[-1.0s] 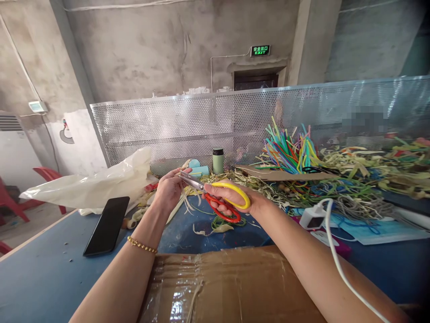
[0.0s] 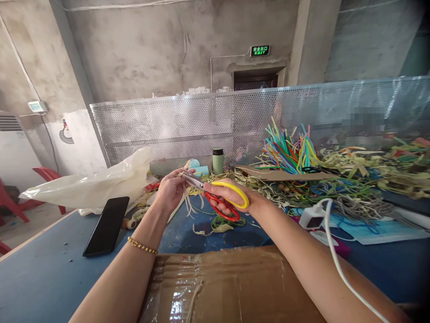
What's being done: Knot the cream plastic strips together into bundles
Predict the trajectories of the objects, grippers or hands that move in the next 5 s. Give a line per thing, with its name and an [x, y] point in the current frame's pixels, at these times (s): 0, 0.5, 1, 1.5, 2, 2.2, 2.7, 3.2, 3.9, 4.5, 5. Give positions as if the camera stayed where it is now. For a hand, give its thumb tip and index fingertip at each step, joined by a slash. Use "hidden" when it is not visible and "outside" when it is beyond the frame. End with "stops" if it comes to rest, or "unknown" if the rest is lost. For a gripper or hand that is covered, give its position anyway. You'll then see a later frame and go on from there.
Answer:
scissors with red and yellow handles: [218, 195] [217, 194] [227, 186] [244, 204] [247, 223] stops
bundle of cream plastic strips: [187, 191] [187, 191] [180, 179] [187, 201] [186, 192] [180, 203] [181, 211] [186, 209] [180, 198] [183, 202] [185, 204]
tangle of green string: [224, 221] [224, 221] [224, 221] [224, 221] [227, 222] [225, 201] [239, 192] [240, 198] hidden hidden hidden
pale leaf-shaped strip scrap: [223, 228] [223, 228] [223, 228] [223, 228] [223, 228] [223, 228] [223, 228] [223, 228] [219, 224] [205, 205] hidden
left hand: [188, 181]/[190, 170] [188, 180]/[190, 170] [183, 174]/[186, 169] [197, 183]/[199, 185] [190, 178]/[193, 182] [193, 181]/[193, 188] [195, 185]/[198, 191] [199, 189]/[199, 197] [184, 178]/[188, 181] [187, 178]/[190, 181] [190, 181]/[193, 184]
right hand: [204, 184]/[206, 197] [201, 188]/[207, 195] [215, 182]/[224, 181] [244, 206]/[239, 202] [218, 220]/[220, 215] [224, 191]/[221, 193] [250, 185]/[244, 186] [252, 194]/[248, 191] [215, 210]/[213, 214] [212, 216]/[216, 216] [219, 182]/[221, 186]

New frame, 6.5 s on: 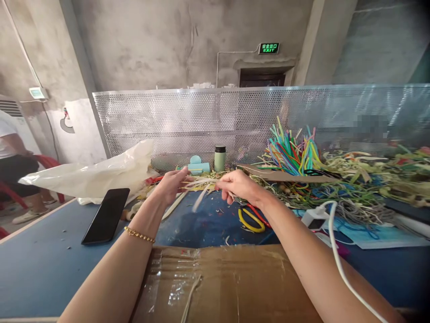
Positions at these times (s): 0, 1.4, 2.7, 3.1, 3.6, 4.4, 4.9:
bundle of cream plastic strips: [203, 186] [216, 177] [213, 192] [211, 196] [213, 199] [221, 203] [231, 200]
left hand: [192, 169]/[191, 177] [219, 190]/[217, 193] [210, 185]/[205, 192] [210, 185]/[209, 189] [205, 188]/[206, 195] [222, 204]/[220, 208] [222, 188]/[221, 191]
right hand: [215, 184]/[218, 192] [221, 165]/[219, 169] [222, 182]/[218, 187] [214, 183]/[210, 186] [220, 189]/[217, 194] [216, 171]/[220, 177] [225, 174]/[224, 169]

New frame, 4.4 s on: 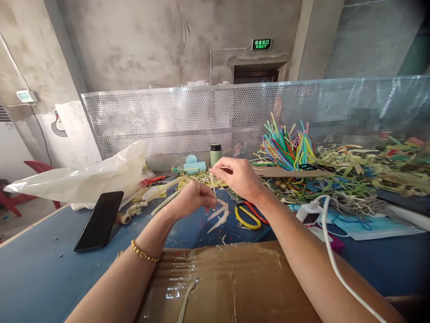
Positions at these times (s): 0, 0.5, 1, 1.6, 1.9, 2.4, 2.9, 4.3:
bundle of cream plastic strips: [216, 202] [227, 199] [205, 182] [208, 185] [222, 192] [208, 179] [207, 179] [206, 183]
left hand: [218, 203]/[216, 207] [217, 187]/[217, 190] [204, 170]/[203, 172] [209, 178]/[207, 183] [221, 189]/[219, 191] [201, 168]/[200, 169] [203, 171]/[201, 174] [201, 171]/[200, 174]
right hand: [210, 170]/[214, 176] [221, 172]/[220, 168] [204, 176]/[210, 183] [219, 161]/[219, 165] [215, 167]/[217, 170] [217, 166]/[216, 171] [215, 172]/[211, 176] [208, 176]/[210, 183]

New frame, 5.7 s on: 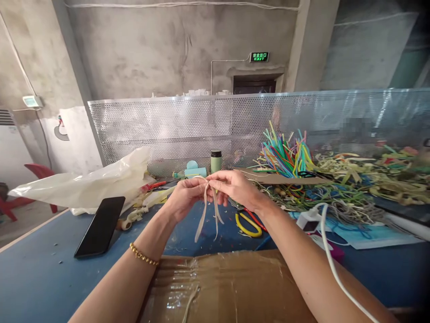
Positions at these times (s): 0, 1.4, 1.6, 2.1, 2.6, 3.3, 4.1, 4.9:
bundle of cream plastic strips: [209, 196] [213, 202] [216, 202] [222, 208] [210, 192] [213, 197] [216, 201] [218, 195]
left hand: [213, 185]/[212, 191] [217, 200]/[219, 205] [217, 201]/[217, 206] [226, 211]/[228, 215] [212, 183]/[212, 187] [216, 189]/[216, 193] [219, 192]/[218, 196] [219, 198]/[218, 203]
right hand: [209, 182]/[205, 182] [212, 181]/[216, 186] [214, 177]/[217, 180] [208, 184]/[213, 191] [210, 178]/[212, 187] [214, 185]/[218, 193] [209, 178]/[219, 196] [213, 174]/[213, 178]

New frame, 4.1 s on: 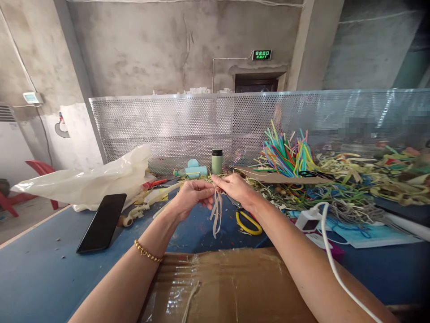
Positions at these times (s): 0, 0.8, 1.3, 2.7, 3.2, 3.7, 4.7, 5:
bundle of cream plastic strips: [217, 199] [219, 193] [219, 198] [214, 194] [215, 193] [213, 193] [212, 191] [206, 189]
left hand: [219, 190]/[218, 195] [220, 196]/[219, 201] [223, 197]/[218, 203] [208, 181]/[208, 186] [210, 177]/[208, 184] [210, 178]/[208, 185] [209, 179]/[207, 185] [207, 175]/[204, 184]
right hand: [209, 176]/[220, 194] [214, 172]/[214, 177] [213, 172]/[213, 174] [210, 183]/[206, 186] [210, 181]/[207, 187] [211, 182]/[206, 183] [210, 183]/[205, 185] [208, 186]/[210, 190]

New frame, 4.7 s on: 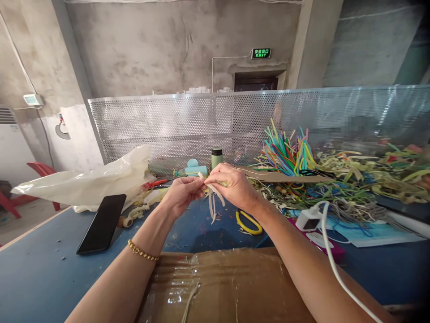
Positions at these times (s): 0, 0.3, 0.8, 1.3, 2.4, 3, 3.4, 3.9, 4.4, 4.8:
bundle of cream plastic strips: [211, 191] [206, 189] [207, 190] [206, 190] [201, 186] [200, 190] [209, 194] [207, 194] stops
left hand: [208, 179]/[206, 185] [206, 175]/[203, 184] [206, 176]/[203, 186] [205, 177]/[204, 185] [199, 174]/[198, 180] [200, 179]/[200, 184] [204, 182]/[205, 186] [203, 180]/[203, 187] [204, 180]/[204, 186] [200, 177]/[199, 182]
right hand: [209, 182]/[204, 185] [208, 186]/[210, 190] [215, 179]/[216, 183] [218, 176]/[217, 181] [205, 186]/[204, 180] [201, 185]/[199, 191] [205, 179]/[206, 183] [206, 184]/[208, 186] [208, 184]/[208, 187] [201, 186]/[204, 187]

